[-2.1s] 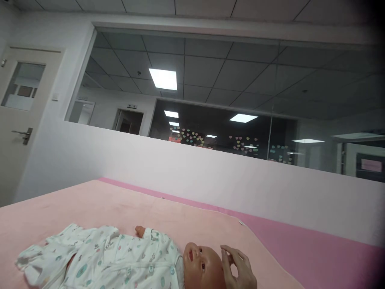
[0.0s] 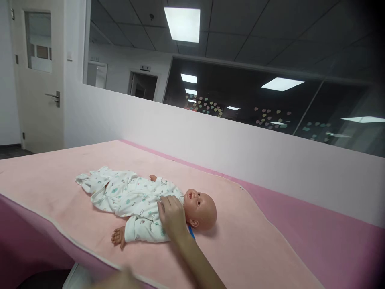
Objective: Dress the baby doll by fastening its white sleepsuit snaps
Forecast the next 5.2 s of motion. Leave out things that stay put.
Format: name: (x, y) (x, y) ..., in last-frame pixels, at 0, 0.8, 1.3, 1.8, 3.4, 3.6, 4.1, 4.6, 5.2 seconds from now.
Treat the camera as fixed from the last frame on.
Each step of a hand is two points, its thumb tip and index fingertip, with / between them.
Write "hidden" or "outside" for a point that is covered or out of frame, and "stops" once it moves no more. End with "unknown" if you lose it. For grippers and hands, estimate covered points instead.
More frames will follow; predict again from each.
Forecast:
white pen with blue cap: (192, 234) (192, 234) (192, 234) (192, 234) (192, 234) (192, 234) (192, 234) (206, 235) (184, 166)
right hand: (162, 204)/(162, 207) (161, 200)/(159, 205) (160, 199)/(158, 203) (160, 200)/(158, 197) (161, 200)/(160, 198) (168, 199)/(163, 195) (200, 238)/(203, 234) (219, 237)/(217, 245) (199, 132)/(206, 153)

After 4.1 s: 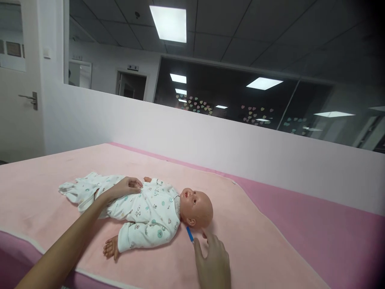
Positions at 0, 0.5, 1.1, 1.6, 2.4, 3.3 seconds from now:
white pen with blue cap: (192, 240) (206, 235) (180, 166) (239, 134) (185, 196) (190, 239)
right hand: (198, 238)/(201, 233) (217, 235)/(216, 243) (192, 130)/(200, 151) (201, 128)/(209, 151) (201, 177)/(207, 199) (192, 235)/(193, 240)

